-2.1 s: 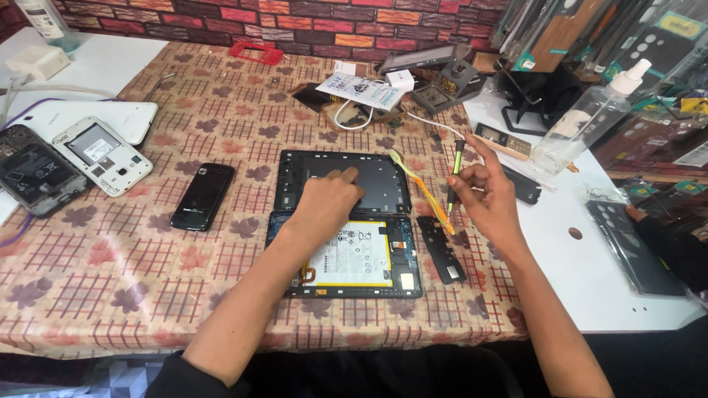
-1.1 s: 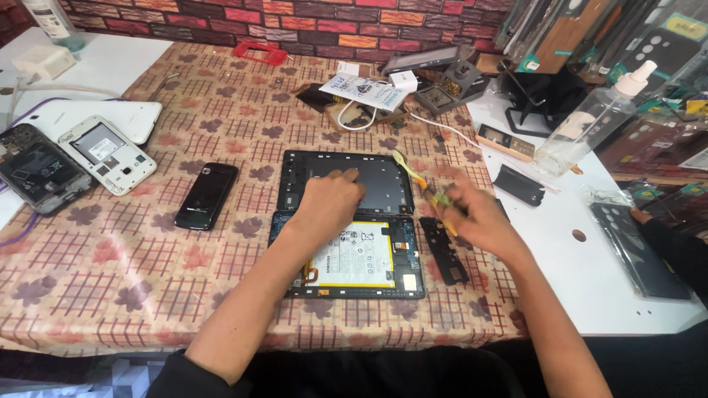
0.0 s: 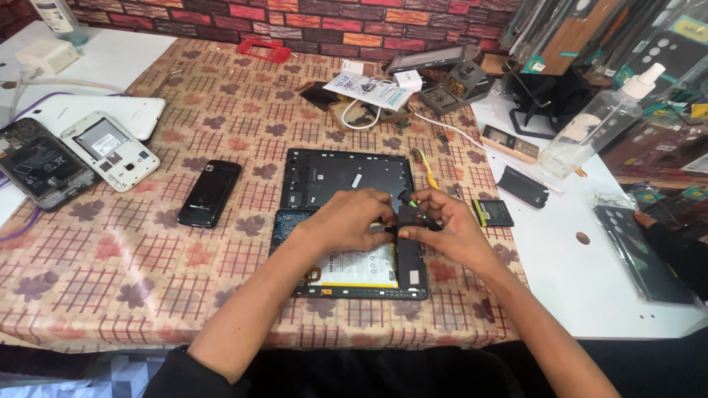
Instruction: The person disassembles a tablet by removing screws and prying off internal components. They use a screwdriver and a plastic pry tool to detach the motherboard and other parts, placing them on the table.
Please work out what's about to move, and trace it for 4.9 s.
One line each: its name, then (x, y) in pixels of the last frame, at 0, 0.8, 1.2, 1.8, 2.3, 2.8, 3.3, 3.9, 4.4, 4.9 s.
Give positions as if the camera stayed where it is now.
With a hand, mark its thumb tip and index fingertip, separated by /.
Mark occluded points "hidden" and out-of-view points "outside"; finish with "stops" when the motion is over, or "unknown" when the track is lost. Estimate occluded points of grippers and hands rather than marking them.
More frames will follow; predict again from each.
black and green screwdriver: (419, 211) (420, 221) (427, 215) (425, 226) (423, 226) (421, 229) (428, 216) (398, 159) (402, 163) (374, 198)
left hand: (386, 240)/(388, 226) (396, 258)/(390, 231) (397, 261)/(394, 229) (399, 263)/(393, 235) (394, 260)/(392, 234) (391, 245)/(390, 230) (348, 194)/(356, 192) (313, 164)/(316, 157) (310, 209)/(299, 193) (298, 249)/(299, 218)
right hand: (403, 234)/(405, 201) (396, 242)/(405, 201) (403, 254)/(426, 205) (417, 267)/(413, 220) (409, 272)/(415, 224) (402, 273)/(418, 221) (410, 250)/(408, 202) (388, 169)/(410, 125) (393, 176)/(421, 131) (370, 215)/(385, 160)

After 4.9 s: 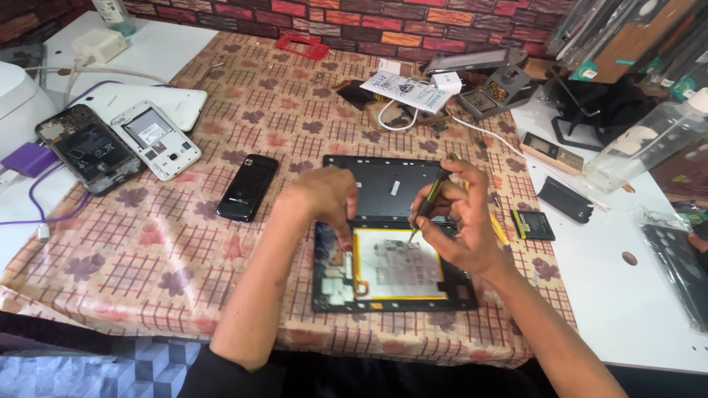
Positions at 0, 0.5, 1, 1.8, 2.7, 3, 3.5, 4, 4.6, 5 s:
black and green screwdriver: (429, 202) (378, 249) (381, 244) (419, 210) (473, 232) (447, 242) (448, 230) (512, 206) (493, 237) (493, 228)
black tablet back cover: (384, 188) (384, 188) (384, 188) (384, 188) (400, 192) stops
long black plastic cover with white sticker: (458, 279) (458, 279) (458, 279) (458, 279) (458, 279) (458, 279) (453, 278) (500, 258) (542, 240) (542, 240)
left hand: (342, 247)/(344, 217) (352, 250)/(354, 220) (348, 232)/(354, 223) (350, 247)/(353, 222) (368, 199)/(362, 181) (392, 238)/(398, 215) (410, 284)/(413, 244) (431, 282)/(445, 237) (459, 270)/(474, 255) (453, 261)/(469, 257)
right hand: (422, 220)/(445, 164) (376, 274)/(393, 213) (377, 266)/(395, 206) (411, 223)/(446, 164) (479, 262)/(480, 211) (444, 249)/(439, 225) (433, 253)/(446, 230) (496, 234)/(494, 223) (487, 249)/(478, 235) (492, 239)/(489, 207)

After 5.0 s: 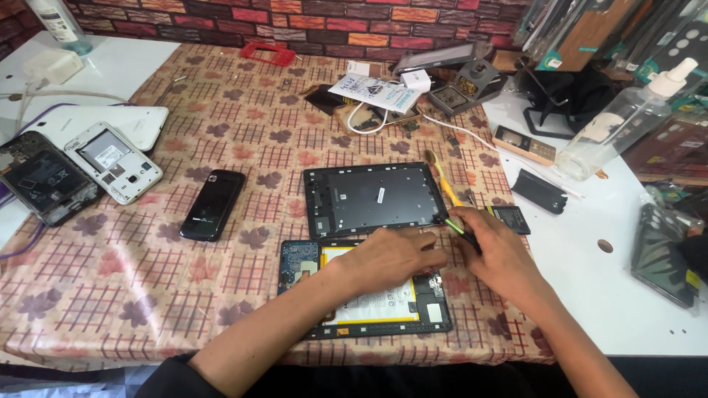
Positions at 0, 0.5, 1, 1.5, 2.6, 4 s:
black and green screwdriver: (460, 231) (451, 231) (444, 224) (432, 224) (445, 237) (467, 245)
left hand: (423, 268)/(439, 262) (429, 272)/(425, 262) (415, 281)/(412, 269) (409, 286)/(407, 247) (423, 287)/(421, 261) (438, 284)/(446, 269)
right hand: (460, 243)/(455, 210) (456, 246)/(447, 219) (442, 253)/(435, 243) (436, 254)/(425, 247) (441, 306)/(438, 263) (471, 287)/(472, 253)

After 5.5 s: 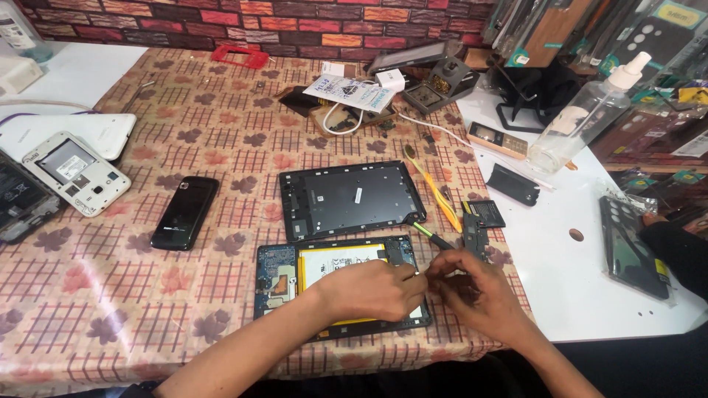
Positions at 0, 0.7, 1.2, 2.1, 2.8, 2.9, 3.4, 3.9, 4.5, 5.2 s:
small blue circuit board: (407, 253) (407, 253) (407, 253) hidden (405, 270) (401, 270) (379, 244) (380, 242) (419, 212) (426, 224)
left hand: (400, 298)/(398, 292) (403, 292)/(402, 285) (414, 292)/(398, 277) (413, 292)/(396, 274) (402, 285)/(395, 266) (400, 283)/(401, 263) (371, 228)/(367, 218) (268, 283)/(282, 244) (260, 299)/(286, 249) (257, 298)/(277, 249)
right hand: (441, 288)/(436, 264) (439, 300)/(429, 288) (446, 282)/(428, 279) (439, 301)/(426, 276) (419, 285)/(422, 269) (414, 280)/(415, 261) (402, 277)/(402, 259) (394, 255)/(382, 230) (427, 233)/(423, 202) (293, 335)/(277, 305)

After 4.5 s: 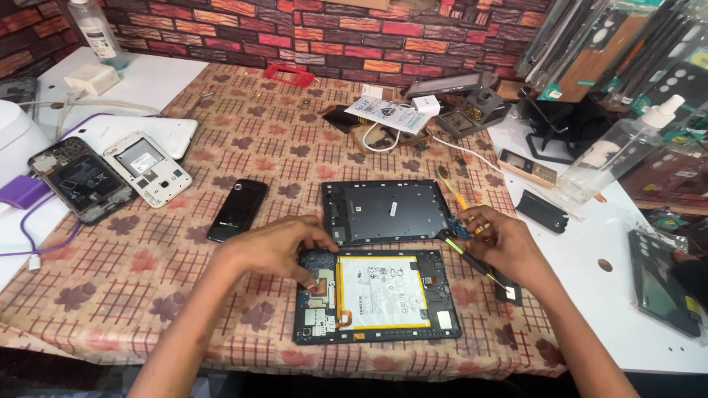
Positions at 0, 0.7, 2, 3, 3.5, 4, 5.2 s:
small blue circuit board: (458, 228) (464, 241) stops
small motherboard shield cover: (316, 321) (316, 321) (436, 225) (492, 224) stops
left hand: (308, 293)/(332, 251) (305, 292)/(324, 250) (299, 309)/(330, 250) (302, 312)/(318, 250) (313, 304)/(324, 248) (314, 307)/(327, 252) (299, 320)/(308, 267)
right hand: (464, 249)/(462, 220) (341, 327)/(327, 299) (446, 241)/(452, 237) (501, 236)/(501, 222) (495, 234)/(498, 223) (390, 295)/(379, 287) (352, 289)/(333, 285)

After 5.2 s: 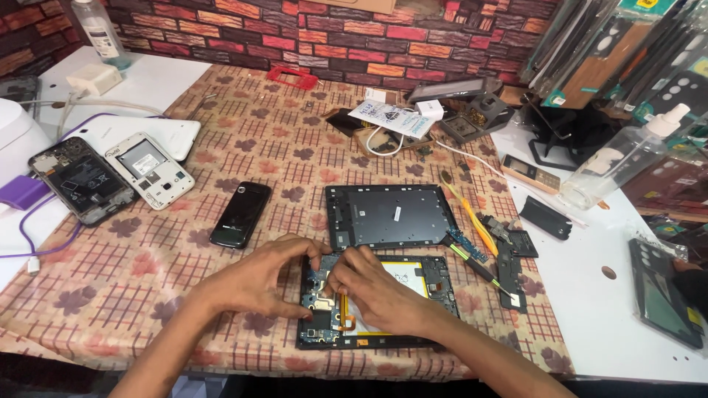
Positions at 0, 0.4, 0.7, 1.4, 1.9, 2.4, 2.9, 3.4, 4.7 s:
blue tablet motherboard: (322, 298) (321, 298) (320, 298) (321, 298) (316, 292) (390, 260) (534, 229) (527, 221) (543, 227)
yellow toothbrush: (471, 213) (471, 213) (471, 213) (471, 213) (471, 213) (471, 213) (471, 213) (471, 213) (492, 291)
left hand: (307, 324)/(316, 271) (305, 321)/(316, 273) (303, 321)/(313, 273) (305, 321)/(313, 274) (298, 312)/(307, 271) (375, 291)/(378, 229) (358, 229)/(359, 207) (343, 222)/(345, 204) (421, 286)/(435, 265)
right hand: (359, 292)/(340, 289) (361, 298)/(344, 294) (345, 300)/(336, 298) (356, 311)/(337, 298) (356, 297)/(344, 294) (393, 245)/(399, 207) (534, 211)/(529, 204) (518, 207)/(513, 197) (504, 291)/(490, 284)

